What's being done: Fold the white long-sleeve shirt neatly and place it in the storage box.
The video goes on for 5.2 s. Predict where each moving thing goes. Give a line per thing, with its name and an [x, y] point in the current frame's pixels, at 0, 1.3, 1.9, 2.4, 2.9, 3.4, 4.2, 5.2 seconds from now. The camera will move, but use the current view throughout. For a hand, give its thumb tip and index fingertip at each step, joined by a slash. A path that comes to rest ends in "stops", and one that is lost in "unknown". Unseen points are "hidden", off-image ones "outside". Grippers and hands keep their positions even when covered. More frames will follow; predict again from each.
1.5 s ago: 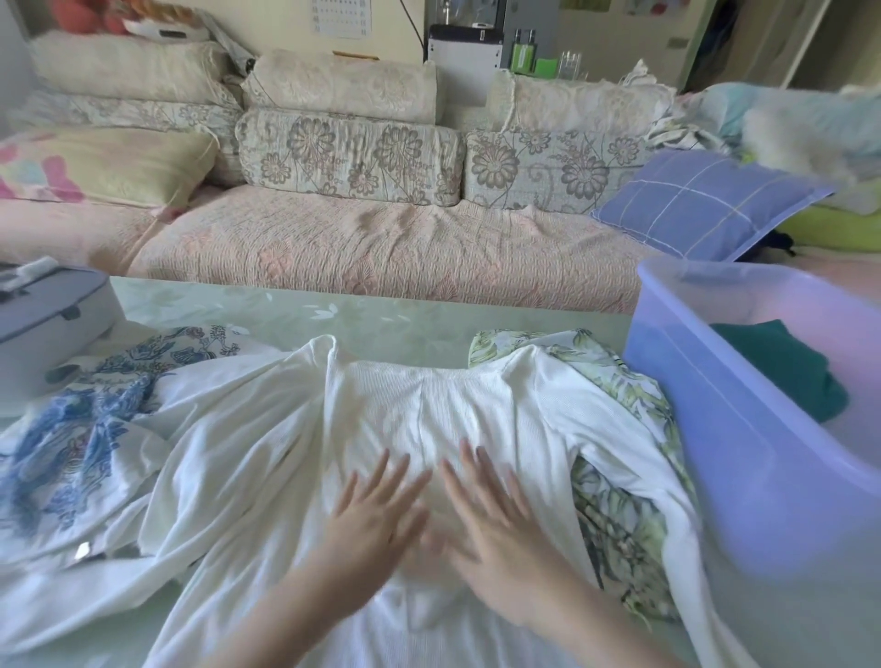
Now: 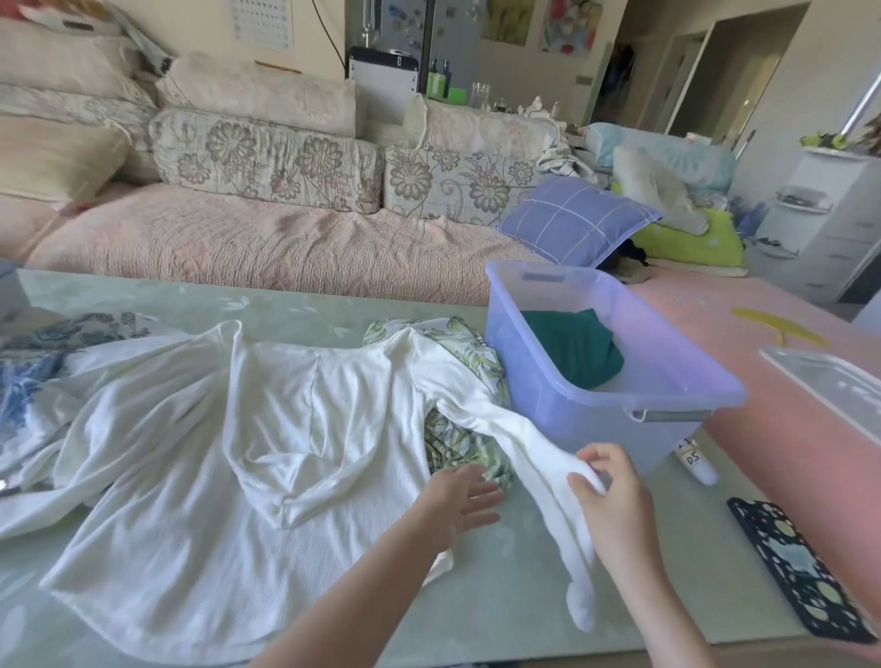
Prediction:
white long-sleeve shirt: [296, 475] [301, 468] [300, 466] [308, 475] [297, 459] [310, 459] [332, 462] [295, 436]
left hand: [485, 465]/[488, 471] [357, 514]/[377, 501] [406, 538]/[394, 534] [262, 381]/[266, 395] [168, 338]/[165, 338] [172, 354]/[176, 341] [402, 358]/[407, 354] [409, 369]/[415, 357]
right hand: [573, 478]/[576, 464] [413, 504]/[405, 482] [464, 452]/[458, 435] [436, 369]/[452, 377] [367, 335]/[396, 356] [401, 332]/[437, 355] [434, 412]/[432, 396] [422, 393]/[425, 388]

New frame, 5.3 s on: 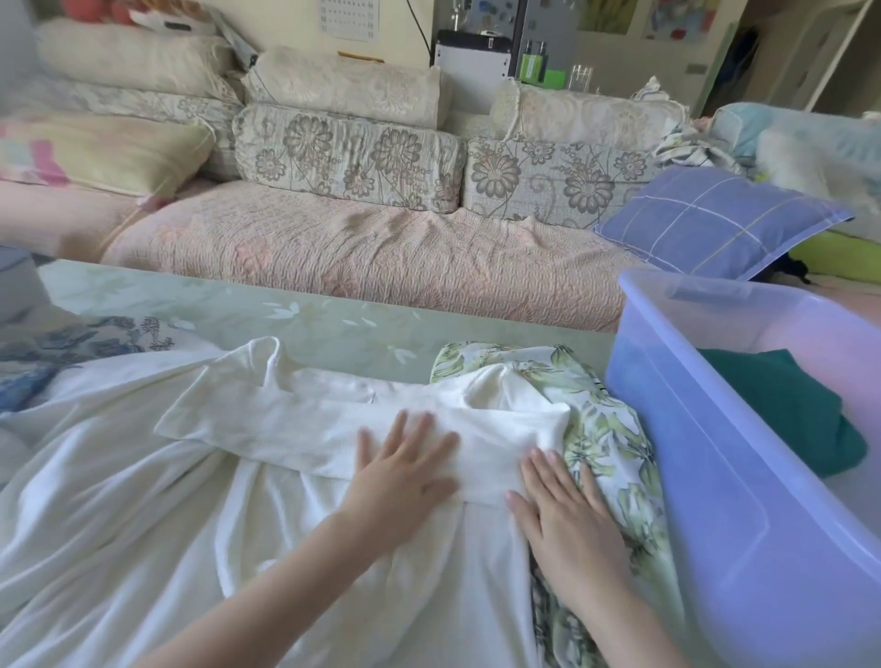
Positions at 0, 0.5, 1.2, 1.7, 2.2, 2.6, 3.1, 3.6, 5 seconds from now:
white long-sleeve shirt: [344, 503] [351, 564] [289, 569] [260, 598] [120, 666] outside [216, 628] [267, 578] [312, 531]
left hand: [464, 474]/[457, 426] [318, 470]/[317, 426] outside outside outside outside outside/[37, 525] [69, 532]/[84, 504] [217, 327]/[213, 329]
right hand: [514, 483]/[522, 498] [497, 473]/[510, 439] [51, 500]/[63, 470] outside outside outside [226, 579]/[261, 534] [210, 650]/outside [451, 398]/[450, 406]

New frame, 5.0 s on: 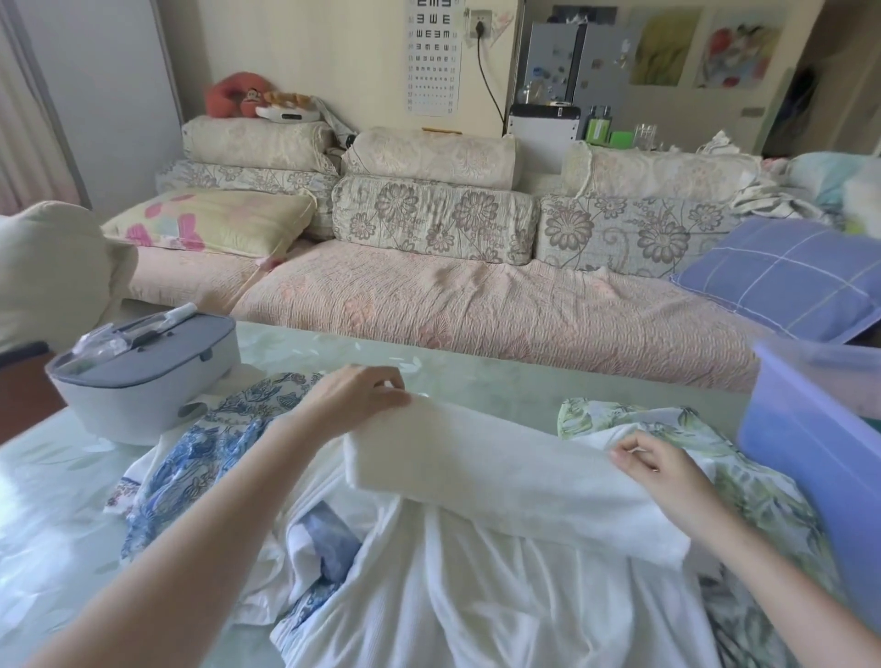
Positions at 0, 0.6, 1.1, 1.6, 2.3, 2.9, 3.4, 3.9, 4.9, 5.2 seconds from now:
white long-sleeve shirt: [502, 578] [522, 571] [524, 566] [498, 569] [505, 572] [499, 572] [516, 576] [519, 582] [517, 655] [513, 646]
left hand: [410, 392]/[402, 392] [439, 426]/[415, 423] [381, 417]/[378, 401] [384, 487]/[378, 471] [403, 485]/[408, 456] [415, 466]/[404, 427] [471, 482]/[446, 436] [481, 517]/[450, 451] [434, 632]/[412, 555] [372, 631]/[372, 592]
right hand: [609, 459]/[611, 467] [647, 458]/[675, 477] [573, 450]/[577, 459] [365, 419]/[377, 423] [432, 478]/[438, 428] [503, 552]/[482, 502] [567, 463]/[572, 466] [578, 523]/[564, 469] [596, 565]/[574, 526] [584, 564]/[562, 533]

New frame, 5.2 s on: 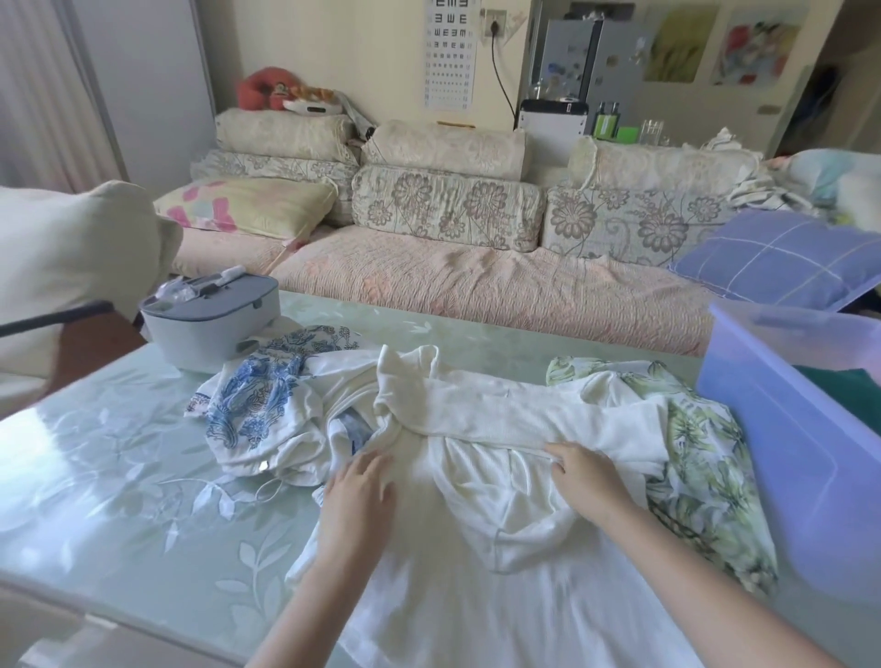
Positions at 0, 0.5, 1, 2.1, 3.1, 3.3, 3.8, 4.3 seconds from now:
white long-sleeve shirt: [496, 503] [470, 512] [453, 515] [545, 511] [545, 517] [543, 519] [537, 509] [535, 507]
left hand: [393, 485]/[393, 466] [348, 488]/[333, 488] [368, 483]/[364, 482] [507, 554]/[511, 490] [487, 516]/[497, 474] [464, 494]/[481, 466] [464, 483]/[467, 445] [465, 494]/[469, 452]
right hand: [556, 461]/[541, 443] [387, 410]/[395, 407] [379, 380]/[395, 390] [520, 397]/[515, 404] [504, 405]/[523, 383] [532, 409]/[526, 384] [476, 360]/[495, 350] [471, 359]/[488, 344]

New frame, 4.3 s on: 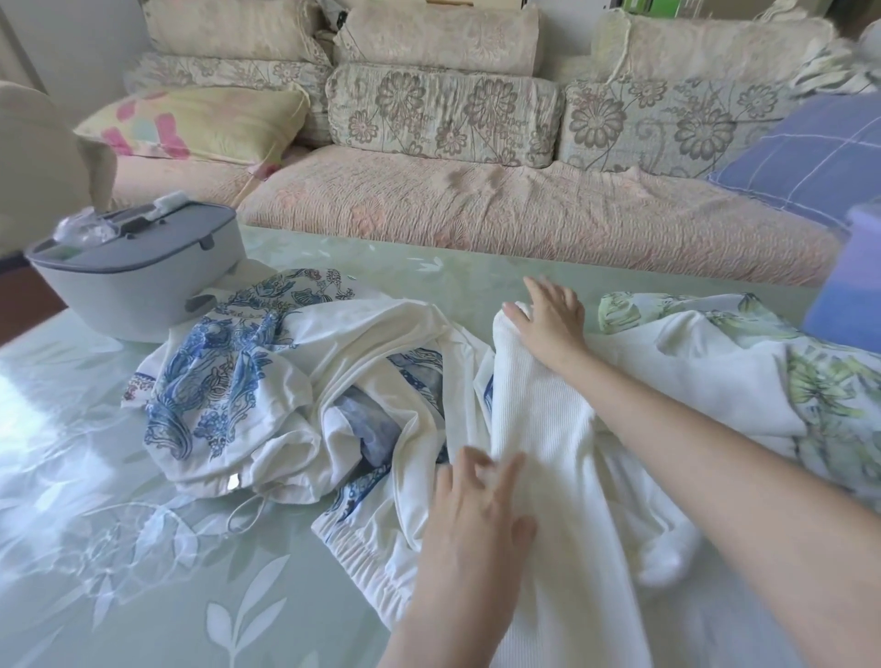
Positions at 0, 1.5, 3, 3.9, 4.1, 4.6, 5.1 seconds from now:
white long-sleeve shirt: [613, 503] [637, 559] [682, 535] [678, 536] [681, 542] [675, 532] [648, 522]
left hand: [530, 505]/[529, 445] [624, 457]/[612, 401] [756, 394]/[694, 350] [764, 399]/[692, 378] [775, 417]/[686, 353] [700, 370]/[680, 359] [696, 375]/[713, 370]
right hand: [506, 303]/[525, 282] outside [806, 621]/outside [818, 634]/[814, 579] [819, 645]/[819, 589] [824, 648]/[817, 599] [811, 596]/[798, 584]

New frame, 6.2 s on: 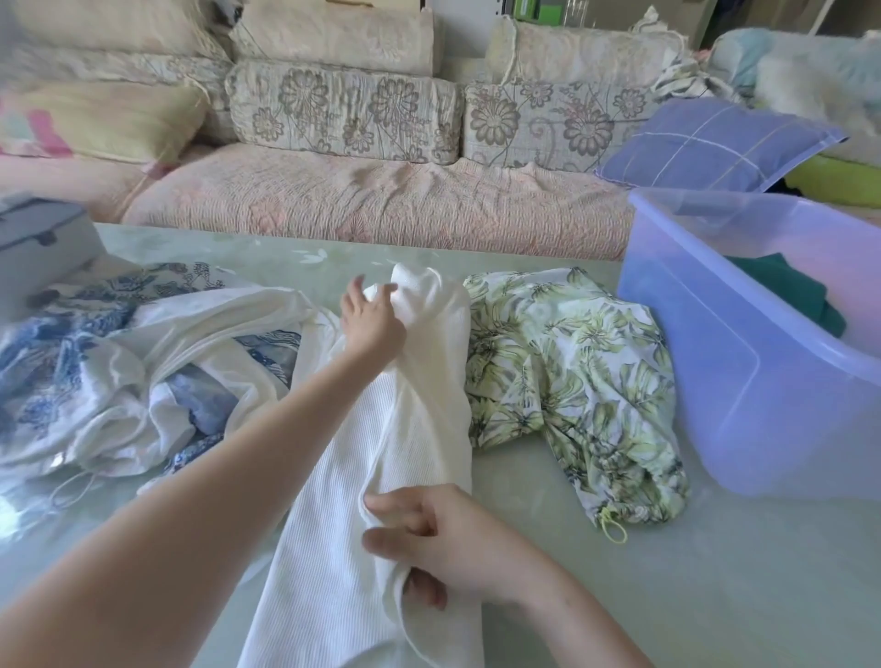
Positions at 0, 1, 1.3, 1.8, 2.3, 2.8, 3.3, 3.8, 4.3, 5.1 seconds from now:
white long-sleeve shirt: [399, 455] [398, 468] [390, 482] [385, 480] [381, 484] [368, 490] [379, 491] [384, 494] [391, 496] [382, 498]
left hand: [378, 320]/[389, 284] [400, 418]/[374, 423] [368, 498]/[363, 516] [385, 523]/[361, 542] [351, 537]/[346, 553] [344, 553]/[336, 601] [383, 445]/[436, 417] [402, 436]/[413, 402] [404, 460]/[389, 420] [341, 530]/[388, 514]
right hand: [361, 531]/[355, 499] [447, 442]/[428, 425] [441, 411]/[435, 406] [394, 373]/[402, 380] [376, 383]/[380, 389] [381, 586]/[391, 537] [333, 659]/[364, 585] [370, 644]/[380, 666] [448, 578]/[445, 578] [480, 654]/[418, 631]

